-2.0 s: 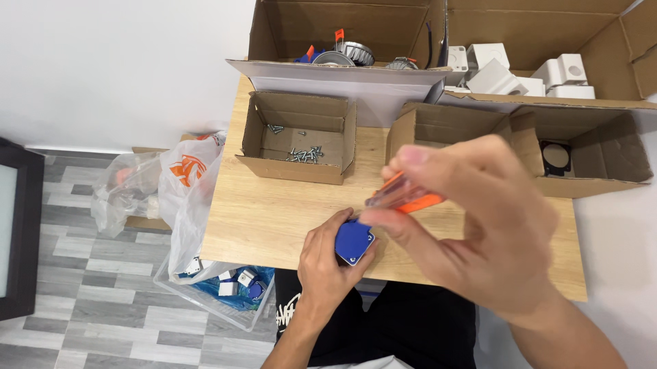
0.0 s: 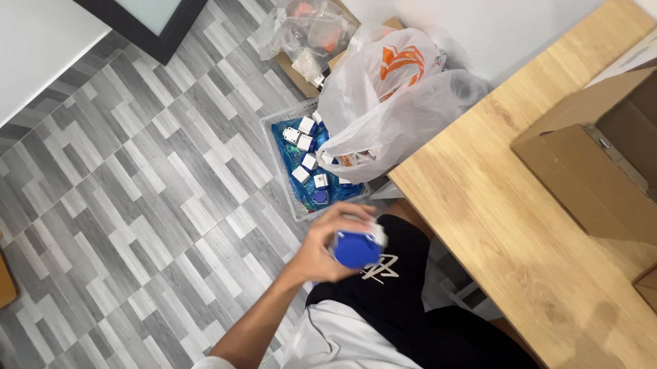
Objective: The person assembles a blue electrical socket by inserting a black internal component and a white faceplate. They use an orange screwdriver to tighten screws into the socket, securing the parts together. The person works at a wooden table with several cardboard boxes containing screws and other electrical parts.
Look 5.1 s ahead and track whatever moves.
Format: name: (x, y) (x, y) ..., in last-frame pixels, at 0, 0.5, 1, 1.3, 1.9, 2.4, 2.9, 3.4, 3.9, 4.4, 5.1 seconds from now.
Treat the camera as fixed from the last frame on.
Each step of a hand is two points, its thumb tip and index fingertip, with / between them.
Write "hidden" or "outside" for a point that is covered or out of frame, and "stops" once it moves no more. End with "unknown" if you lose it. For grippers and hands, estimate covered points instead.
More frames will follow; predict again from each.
assembled blue and white socket: (358, 246) (305, 202) hidden hidden hidden hidden hidden hidden hidden hidden hidden
orange screwdriver: hidden hidden hidden (608, 360) (612, 361) (607, 352) (589, 340) (610, 352) (588, 338) (598, 347) (629, 362)
left hand: (370, 271)/(367, 232) (323, 208)/(304, 202) (294, 129)/(289, 124) (592, 128)/(603, 110) outside outside outside outside outside outside outside

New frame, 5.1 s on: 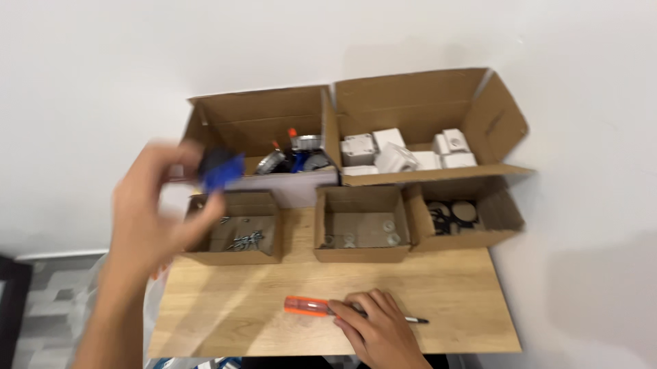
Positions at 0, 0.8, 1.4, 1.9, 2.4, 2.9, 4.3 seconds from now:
orange screwdriver: (341, 310) (336, 286) stops
blue socket cover with black insert: (220, 169) (317, 327) (315, 319) (317, 318) (320, 316) (315, 315) (312, 310)
black square gasket: hidden hidden hidden hidden (443, 208) (436, 256) (314, 311)
left hand: (219, 195)/(204, 165) (311, 333)/(320, 315) (327, 335)/(307, 301) (329, 333)/(310, 302) (330, 329)/(312, 300) (326, 329)/(309, 297) (297, 321)/(301, 314)
right hand: (338, 316)/(330, 303) (452, 216)/(437, 205) (428, 219)/(436, 216) (438, 220)/(439, 228) (445, 208)/(438, 204) (426, 243)/(438, 236) (333, 323)/(323, 313)

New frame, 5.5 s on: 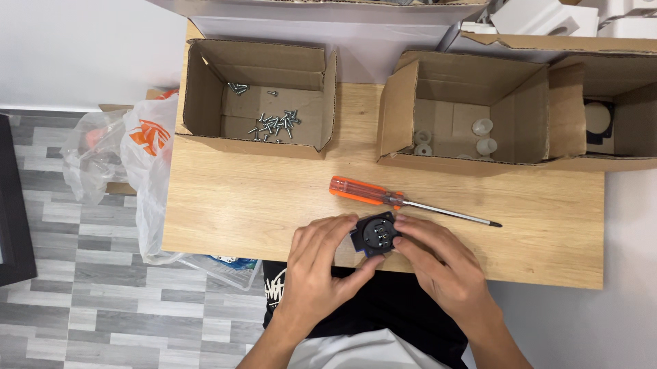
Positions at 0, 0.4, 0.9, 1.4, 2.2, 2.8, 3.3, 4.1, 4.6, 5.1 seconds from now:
blue socket cover with black insert: (377, 235) (378, 235) (379, 235) (378, 236) (378, 241) (391, 248) (386, 265) (331, 234) (324, 233) (321, 224)
black square gasket: (374, 235) (375, 235) (378, 235) (377, 236) (378, 243) (391, 252) (385, 269) (330, 237) (326, 236) (322, 225)
white socket housing: outside outside outside outside outside outside outside outside (602, 1) outside
left hand: (380, 253)/(354, 222) (381, 252)/(357, 224) (372, 259)/(368, 250) (352, 251)/(362, 255) (372, 258)/(363, 256) (382, 260)/(385, 243) (372, 266)/(370, 271) (333, 248)/(343, 210) (326, 251)/(335, 208) (324, 248)/(324, 197)
right hand: (403, 245)/(396, 239) (401, 245)/(395, 240) (401, 246)/(395, 241) (399, 250)/(396, 247) (408, 245)/(400, 237) (407, 241)/(410, 240) (401, 263)/(403, 263) outside (583, 13)/outside outside

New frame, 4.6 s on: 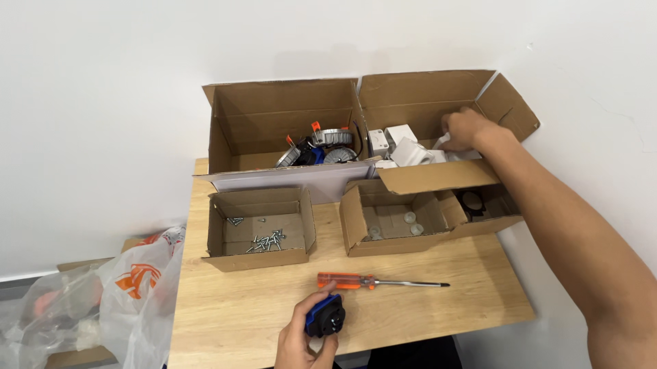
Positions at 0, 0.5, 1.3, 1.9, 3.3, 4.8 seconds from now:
blue socket cover with black insert: (324, 316) (321, 307) (328, 329) (371, 318) (367, 320) (354, 317)
white socket housing: (448, 141) (472, 114) (367, 325) (377, 315) (365, 319) (355, 317)
left hand: (329, 334)/(329, 291) (327, 329)/(320, 283) (321, 345)/(317, 312) (393, 336)/(370, 302) (384, 342)/(372, 303) (371, 340)/(353, 303)
right hand: (440, 148)/(446, 134) (464, 137)/(487, 108) (371, 346)/(367, 301) (373, 349)/(364, 287) (377, 345)/(365, 291) (398, 223)/(394, 211)

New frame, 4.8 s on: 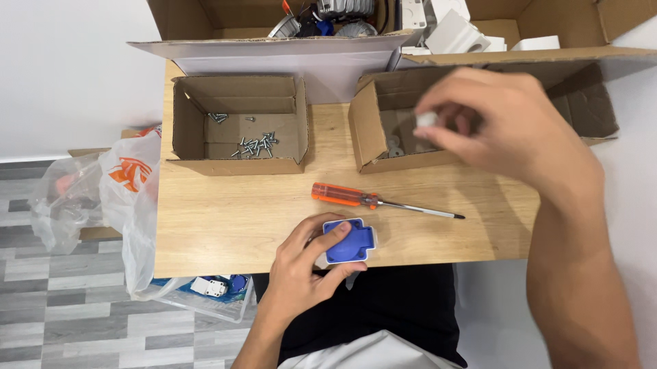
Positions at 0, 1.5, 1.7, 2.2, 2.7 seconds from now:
blue socket cover with black insert: (348, 241) (346, 237) (346, 245) (366, 281) (374, 291)
white socket housing: (349, 242) (353, 236) (351, 237) (363, 252) (370, 260)
small white cable plug: (426, 121) (380, 237) (379, 239) (392, 249) hidden
left hand: (364, 266)/(349, 227) (362, 263)/(345, 223) (359, 263)/(347, 232) (371, 283)/(365, 278) (378, 293)/(367, 277)
right hand: (421, 135)/(418, 119) (383, 244)/(379, 235) (383, 248)/(380, 237) (394, 253)/(393, 251) (394, 237)/(401, 262)

